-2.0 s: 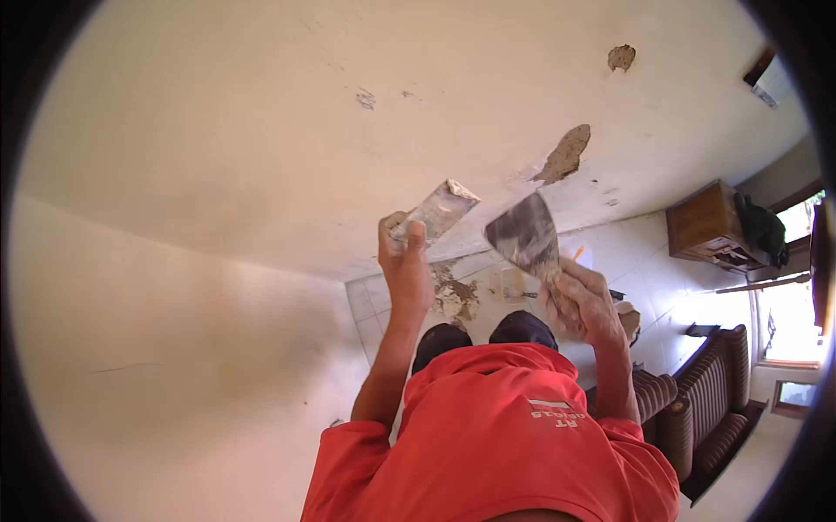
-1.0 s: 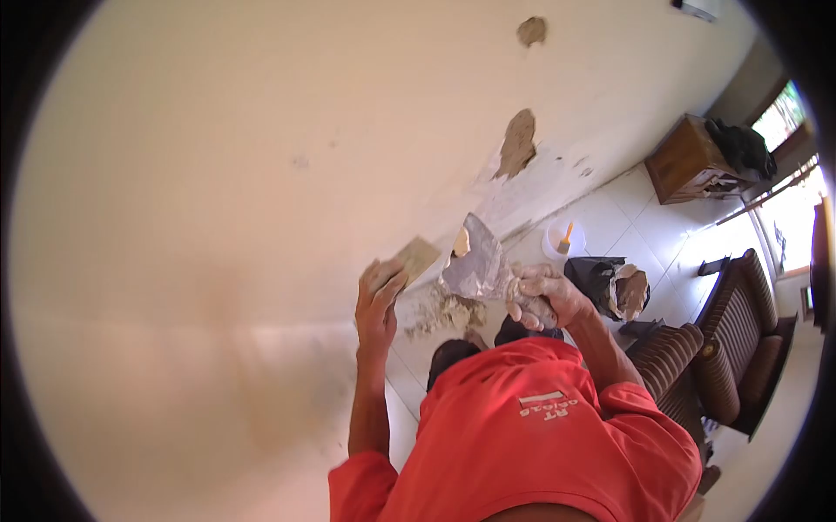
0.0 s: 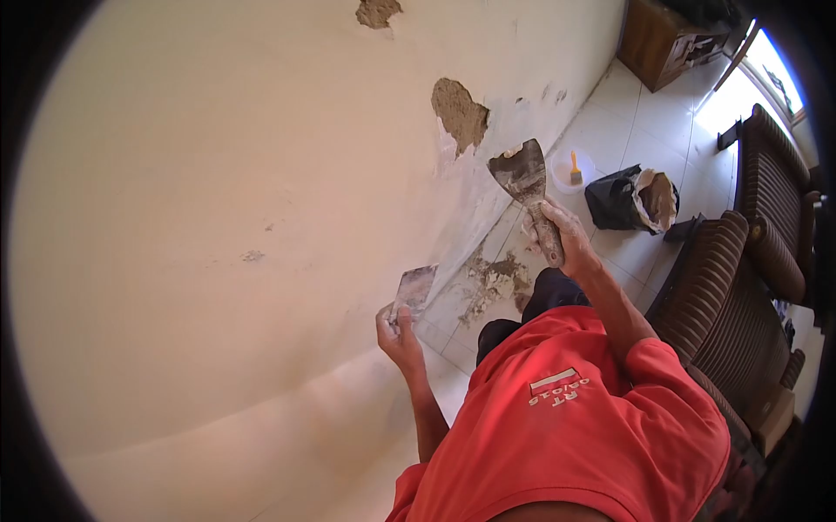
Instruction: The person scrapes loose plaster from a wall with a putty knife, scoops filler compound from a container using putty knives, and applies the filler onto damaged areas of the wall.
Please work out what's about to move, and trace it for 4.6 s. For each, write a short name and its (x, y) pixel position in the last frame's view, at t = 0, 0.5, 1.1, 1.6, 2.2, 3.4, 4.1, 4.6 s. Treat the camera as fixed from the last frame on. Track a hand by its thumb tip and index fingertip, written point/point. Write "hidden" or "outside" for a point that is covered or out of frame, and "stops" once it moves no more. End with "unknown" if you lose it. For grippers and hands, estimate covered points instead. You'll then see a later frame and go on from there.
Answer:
wide putty knife with handle: (530, 193) (502, 201) (446, 210) (441, 224) (431, 229) (458, 218) (451, 213) (460, 203)
flat rectangular metal scraper blade: (413, 292) (437, 327) (435, 353) (431, 352) (433, 351) (414, 275) (416, 279) (409, 280)
left hand: (403, 309)/(400, 307) (428, 337)/(427, 338) (429, 360)/(427, 362) (424, 361)/(422, 361) (426, 361)/(423, 361) (396, 287)/(395, 275) (395, 290)/(386, 279) (392, 295)/(387, 284)
right hand: (546, 204)/(530, 201) (509, 207)/(500, 207) (440, 204)/(451, 187) (432, 230)/(436, 214) (424, 230)/(425, 218) (476, 243)/(462, 229) (485, 221)/(460, 203) (475, 225)/(473, 227)

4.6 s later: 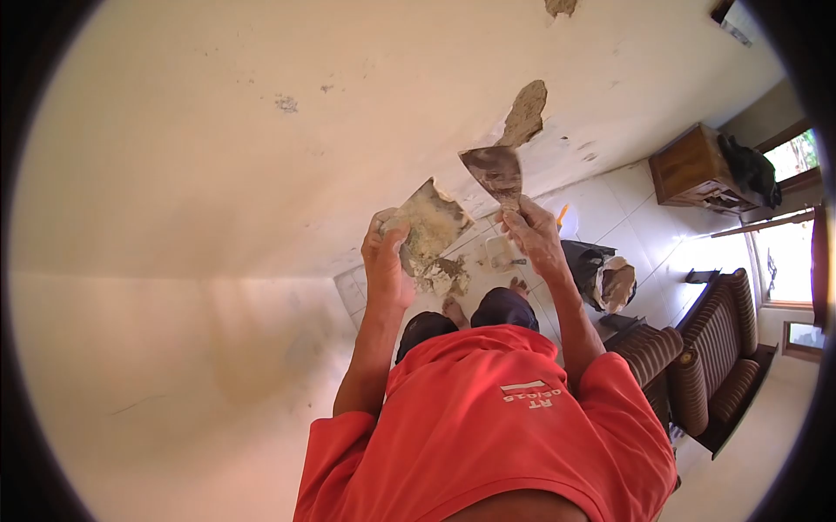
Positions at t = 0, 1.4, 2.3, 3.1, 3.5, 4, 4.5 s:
wide putty knife with handle: (503, 185) (484, 152) (475, 145) (473, 131) (475, 124) (538, 129) (546, 80)
flat rectangular metal scraper blade: (427, 223) (371, 278) (359, 299) (325, 307) (328, 308) (363, 300) (452, 291)
left hand: (403, 227)/(402, 215) (359, 285)/(355, 274) (347, 308)/(345, 299) (315, 318)/(313, 311) (318, 317)/(316, 311) (351, 311)/(348, 306) (447, 306)/(438, 302)
right hand: (506, 211)/(500, 212) (486, 170)/(485, 184) (479, 155)/(488, 167) (478, 141)/(488, 151) (483, 136)/(495, 145) (564, 157)/(561, 149) (588, 101)/(566, 82)

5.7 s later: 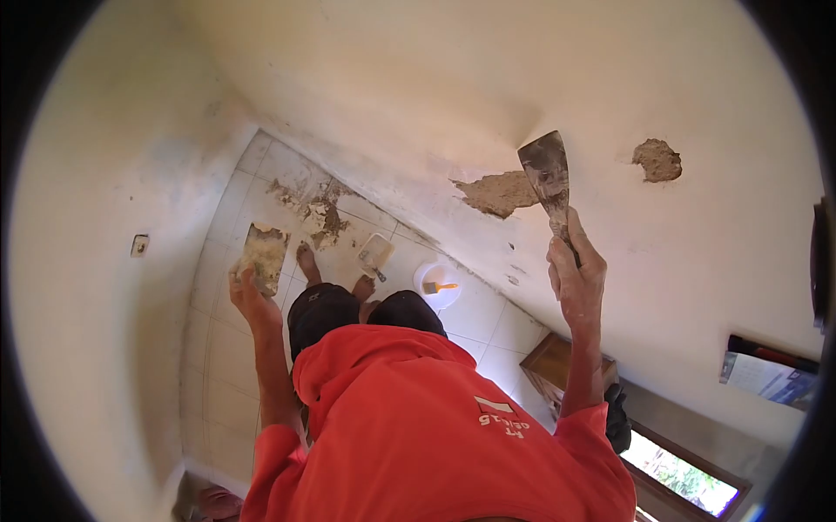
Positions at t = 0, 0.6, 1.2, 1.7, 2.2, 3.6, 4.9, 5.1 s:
wide putty knife with handle: (553, 187) (548, 181) (538, 176) (540, 179) (546, 180) (537, 245) (572, 300) (606, 298)
flat rectangular metal scraper blade: (263, 257) (260, 258) (259, 258) (264, 254) (258, 257) (248, 247) (262, 237) (291, 244)
left hand: (250, 266)/(247, 257) (249, 267)/(245, 259) (248, 266)/(244, 259) (252, 261)/(248, 252) (248, 270)/(242, 260) (233, 255)/(230, 244) (245, 249)/(243, 231) (274, 252)/(275, 232)
right hand: (556, 234)/(562, 203) (553, 231)/(560, 204) (545, 224)/(553, 194) (544, 233)/(553, 201) (548, 228)/(555, 199) (526, 290)/(519, 269) (565, 318)/(543, 318) (595, 313)/(571, 307)

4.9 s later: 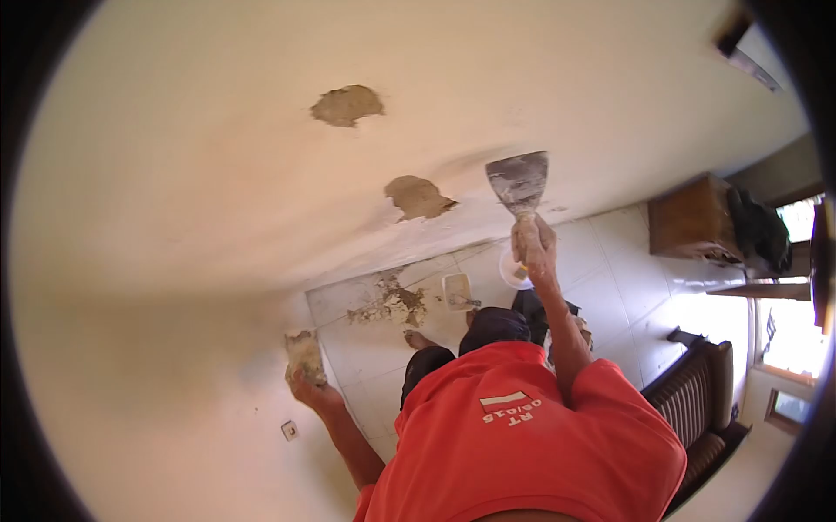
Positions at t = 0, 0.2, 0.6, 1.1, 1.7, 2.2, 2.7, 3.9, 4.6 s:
wide putty knife with handle: (521, 196) (532, 164) (515, 213) (464, 268) (312, 360) (459, 351) (456, 317) (456, 294) (453, 290)
flat rectangular metal scraper blade: (306, 356) (313, 347) (324, 352) (311, 336) (289, 332) (321, 342) (384, 308) (458, 265) (459, 268)
left hand: (299, 370)/(294, 361) (305, 359)/(301, 348) (316, 363)/(313, 355) (302, 346)/(299, 337) (281, 341)/(280, 329) (307, 348)/(308, 343) (373, 310)/(374, 304) (450, 264)/(452, 263) (452, 267)/(454, 266)
right hand: (529, 216)/(518, 233) (535, 187)/(516, 204) (516, 234)/(502, 248) (461, 291)/(458, 294) (324, 377)/(323, 378) (458, 362)/(456, 356) (454, 326)/(456, 330) (456, 298)/(458, 300) (452, 296)/(454, 291)

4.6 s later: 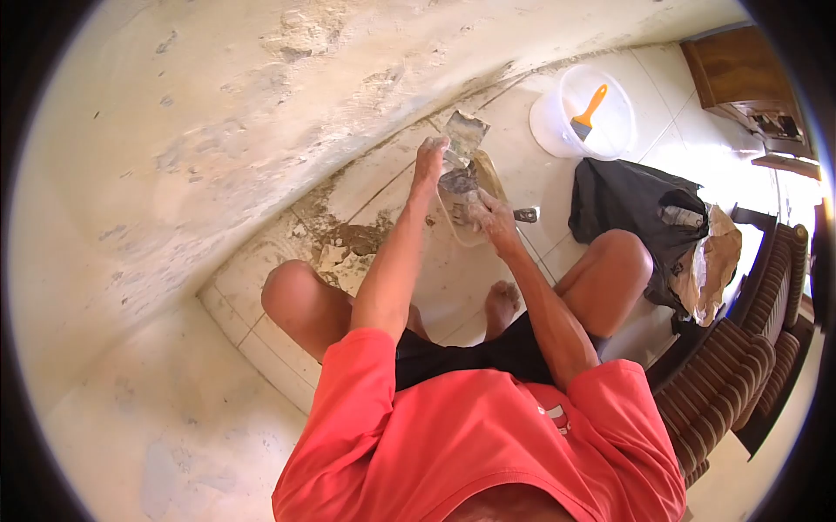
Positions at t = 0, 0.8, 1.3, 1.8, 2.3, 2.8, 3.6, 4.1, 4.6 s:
wide putty knife with handle: (466, 191) (504, 215) (544, 201) (559, 195) (596, 208) (548, 218) (529, 203) (558, 199) (553, 228)
flat rectangular metal scraper blade: (462, 137) (419, 166) (454, 187) (462, 186) (482, 178) (460, 197) (453, 210) (449, 204) (469, 194)
left hand: (447, 136)/(447, 138) (399, 163)/(378, 158) (430, 178)/(417, 169) (443, 170)/(438, 163) (457, 164)/(430, 158) (430, 193)/(430, 177) (419, 205)/(417, 191) (418, 192)/(418, 182) (437, 177)/(444, 166)
right hand: (472, 207)/(469, 194) (518, 252)/(521, 225) (564, 248)/(569, 208) (577, 243)/(582, 203) (616, 258)/(630, 231) (579, 253)/(579, 235) (560, 242)/(550, 222) (577, 255)/(582, 210) (594, 258)/(552, 243)

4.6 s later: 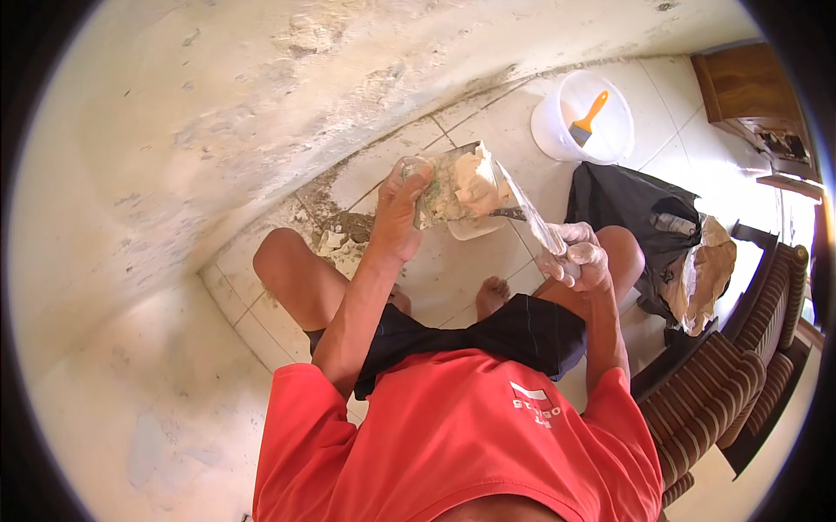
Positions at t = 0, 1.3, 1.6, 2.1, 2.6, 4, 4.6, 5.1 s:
wide putty knife with handle: (534, 222) (698, 208) hidden hidden hidden hidden hidden hidden
flat rectangular metal scraper blade: (455, 185) (494, 161) hidden hidden hidden hidden hidden hidden
left hand: (426, 167)/(434, 158) (414, 134)/(418, 115) unknown
right hand: (573, 253)/(534, 237) (737, 294)/(659, 256) unknown

